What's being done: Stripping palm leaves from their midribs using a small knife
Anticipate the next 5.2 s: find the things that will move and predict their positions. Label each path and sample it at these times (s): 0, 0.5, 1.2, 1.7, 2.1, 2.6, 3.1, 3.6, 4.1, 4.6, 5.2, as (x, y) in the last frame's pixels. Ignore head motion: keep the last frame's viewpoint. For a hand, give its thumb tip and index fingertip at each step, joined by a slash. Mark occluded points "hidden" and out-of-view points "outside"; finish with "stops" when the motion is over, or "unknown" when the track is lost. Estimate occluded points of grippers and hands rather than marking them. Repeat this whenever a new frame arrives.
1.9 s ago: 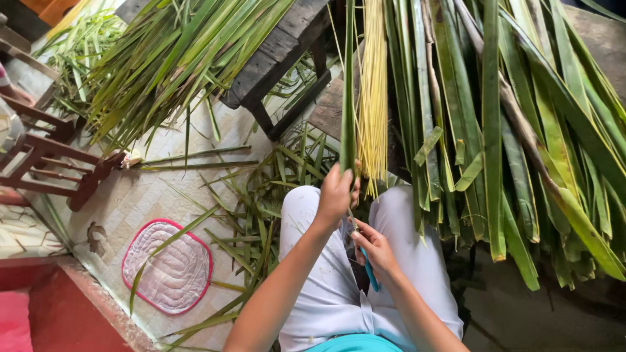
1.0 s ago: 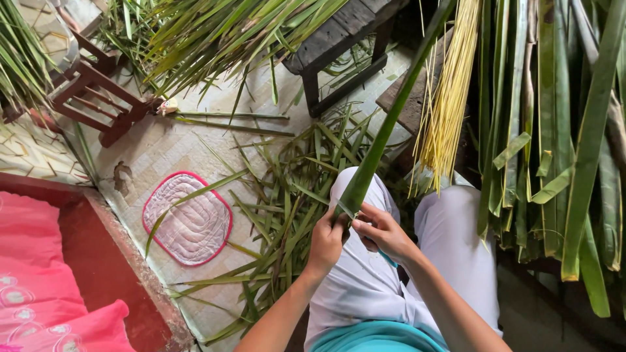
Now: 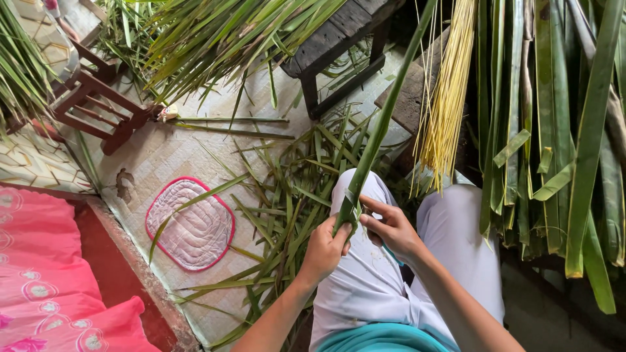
small knife with teal handle: (377, 238) (374, 238) (364, 223) (357, 222) (374, 207) (371, 208) (368, 212) (365, 215) (362, 216) (362, 193) (349, 219)
long green palm leaf: (374, 147) (360, 144) (348, 149) (343, 156) (350, 169) (349, 172) (344, 175) (341, 179) (337, 183) (329, 180) (313, 164)
left hand: (354, 223)/(352, 243) (340, 224)/(348, 210) (329, 221)/(335, 207) (336, 216)/(334, 197) (328, 230)/(325, 220) (332, 221)/(331, 209) (338, 218)/(336, 211) (336, 213)/(338, 213) (333, 206)/(338, 213) (304, 211)/(322, 223) (308, 206)/(312, 204)
right hand: (362, 218)/(358, 195) (354, 210)/(352, 186) (348, 197)/(348, 177) (341, 199)/(343, 177) (358, 182)/(360, 159) (357, 185)/(360, 163) (353, 189)/(354, 166) (349, 191)/(350, 168) (345, 195)/(346, 172) (346, 169)/(345, 149) (336, 208)/(334, 186)

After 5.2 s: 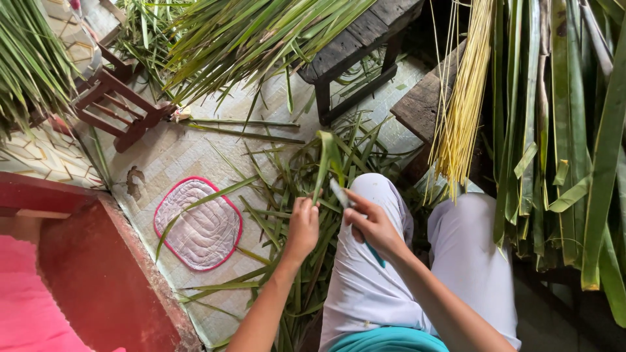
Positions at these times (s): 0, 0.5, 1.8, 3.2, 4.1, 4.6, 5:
small knife with teal handle: (358, 223) (362, 210) (358, 229) (378, 210) (375, 221) (380, 218) (383, 209)
long green palm leaf: (325, 166) (346, 181) (349, 194) (356, 196) (351, 204) (356, 206) (351, 208)
left hand: (318, 208)/(321, 206) (333, 220)/(343, 210) (338, 210)/(337, 203) (341, 220)/(343, 203) (352, 222)/(355, 207) (353, 219)/(355, 208) (343, 222)/(349, 213)
right hand: (346, 212)/(345, 190) (354, 190)/(350, 176) (344, 214)/(344, 187) (366, 190)/(367, 174) (363, 203)/(364, 187) (371, 197)/(373, 181) (372, 187)/(374, 170)

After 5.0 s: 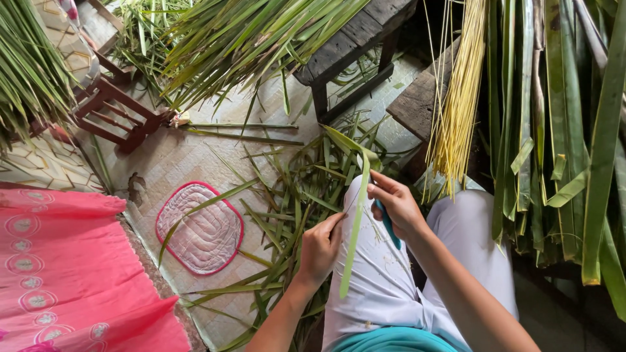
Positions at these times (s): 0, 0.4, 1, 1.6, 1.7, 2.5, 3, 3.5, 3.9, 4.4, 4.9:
small knife with teal handle: (380, 208) (380, 174) (374, 189) (374, 216) (379, 210) (367, 233) (386, 239) (401, 207) (368, 237) (393, 214) (393, 239)
long green palm leaf: (348, 208) (332, 208) (341, 198) (353, 204) (355, 208) (350, 206) (349, 211) (356, 228) (349, 211) (353, 221) (348, 216)
left hand: (341, 223)/(347, 214) (326, 215)/(332, 206) (334, 204)/(340, 198) (348, 213)/(351, 207) (350, 218)/(355, 213) (346, 213)/(355, 216) (343, 217)/(354, 222) (351, 236)/(360, 245) (346, 223)/(348, 212) (346, 232)/(347, 220) (342, 223)/(345, 217)
right hand: (368, 187)/(370, 170) (373, 179)/(374, 155) (369, 197)/(369, 168) (363, 203)/(361, 185) (369, 195)/(368, 177) (357, 221)/(354, 197) (366, 210)/(365, 184) (392, 185)/(388, 164) (358, 230)/(348, 203) (382, 199)/(374, 178) (374, 207)/(375, 178)

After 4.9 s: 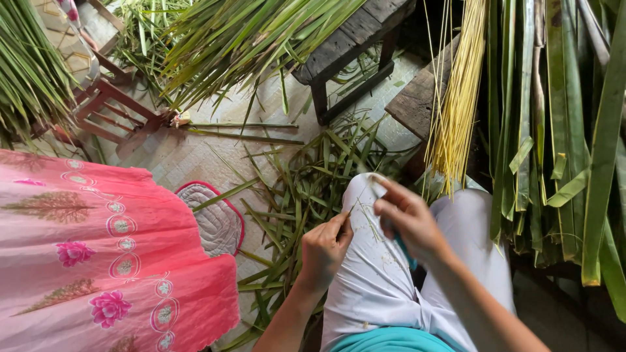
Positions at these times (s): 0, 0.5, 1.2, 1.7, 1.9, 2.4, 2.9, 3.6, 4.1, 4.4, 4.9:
small knife with teal handle: (395, 235) (400, 202) (386, 238) (402, 222) (382, 239) (400, 217) (398, 229) (385, 237) (388, 244) (400, 227) (412, 206)
long green palm leaf: (350, 212) (352, 215) (355, 213) (352, 209) (359, 206) (361, 211) (366, 216) (362, 209) (361, 211) (368, 216) (361, 220)
left hand: (345, 219)/(347, 213) (348, 223)/(350, 224) (350, 219)/(349, 216) (347, 217)/(348, 214) (362, 211)/(360, 208) (356, 218)/(364, 224) (362, 220)/(370, 225) (353, 224)/(357, 210) (355, 221)/(364, 220) (361, 224)/(375, 230) (355, 232)/(364, 232)
right hand: (376, 203)/(377, 175) (394, 182)/(390, 161) (372, 216)/(363, 197) (388, 197)/(384, 172) (371, 220)/(366, 196) (393, 200)/(389, 176) (386, 209)/(384, 185) (376, 221)/(367, 198) (374, 229)/(369, 204) (390, 211)/(385, 187) (405, 185)/(394, 163)

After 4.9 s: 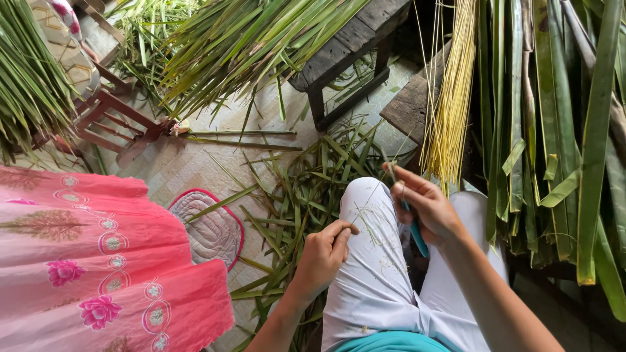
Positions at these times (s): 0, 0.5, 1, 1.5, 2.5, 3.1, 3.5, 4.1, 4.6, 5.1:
small knife with teal handle: (405, 207) (408, 211) (400, 224) (393, 236) (385, 246) (395, 233) (415, 217) (401, 228) (396, 227) (410, 205)
left hand: (349, 235)/(358, 234) (343, 236)/(348, 217) (340, 235)/(346, 211) (340, 235)/(349, 213) (346, 224)/(359, 218) (345, 235)/(352, 223) (342, 242)/(350, 233) (346, 234)/(355, 231) (348, 235)/(351, 217) (337, 247)/(345, 214)
right hand: (397, 187)/(386, 165) (401, 192)/(389, 170) (388, 205)/(376, 184) (381, 218)/(367, 197) (369, 228)/(363, 206) (381, 215)/(368, 192) (403, 195)/(387, 177) (390, 210)/(376, 188) (385, 211)/(373, 189) (404, 188)/(394, 166)

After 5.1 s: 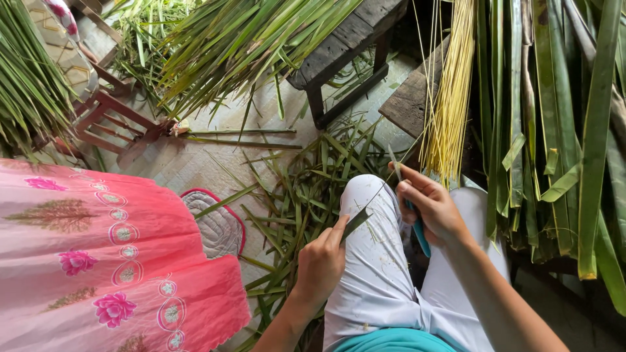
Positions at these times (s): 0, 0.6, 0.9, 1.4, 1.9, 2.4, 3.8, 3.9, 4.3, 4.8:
small knife with teal handle: (409, 203) (384, 228) (401, 211) (403, 224) (409, 212) (416, 207) (380, 243) (382, 239) (374, 243) (379, 244)
long green palm leaf: (356, 221) (359, 217) (361, 229) (359, 227) (358, 227) (359, 228) (368, 208) (366, 216) (371, 214) (373, 214)
left hand: (337, 247)/(343, 214) (349, 226)/(353, 222) (349, 235)/(353, 238) (347, 234)/(353, 239) (347, 230)/(355, 240) (347, 230)/(352, 234) (362, 221)/(367, 228) (358, 222)/(366, 235) (353, 223)/(353, 246) (358, 223)/(359, 238)
right hand: (402, 186)/(392, 165) (374, 217)/(361, 196) (393, 197)/(389, 172) (392, 209)/(377, 185) (403, 196)/(387, 176) (410, 186)/(396, 167) (371, 232)/(361, 210) (375, 227)/(365, 204) (363, 237)/(360, 238) (378, 239)/(366, 223)

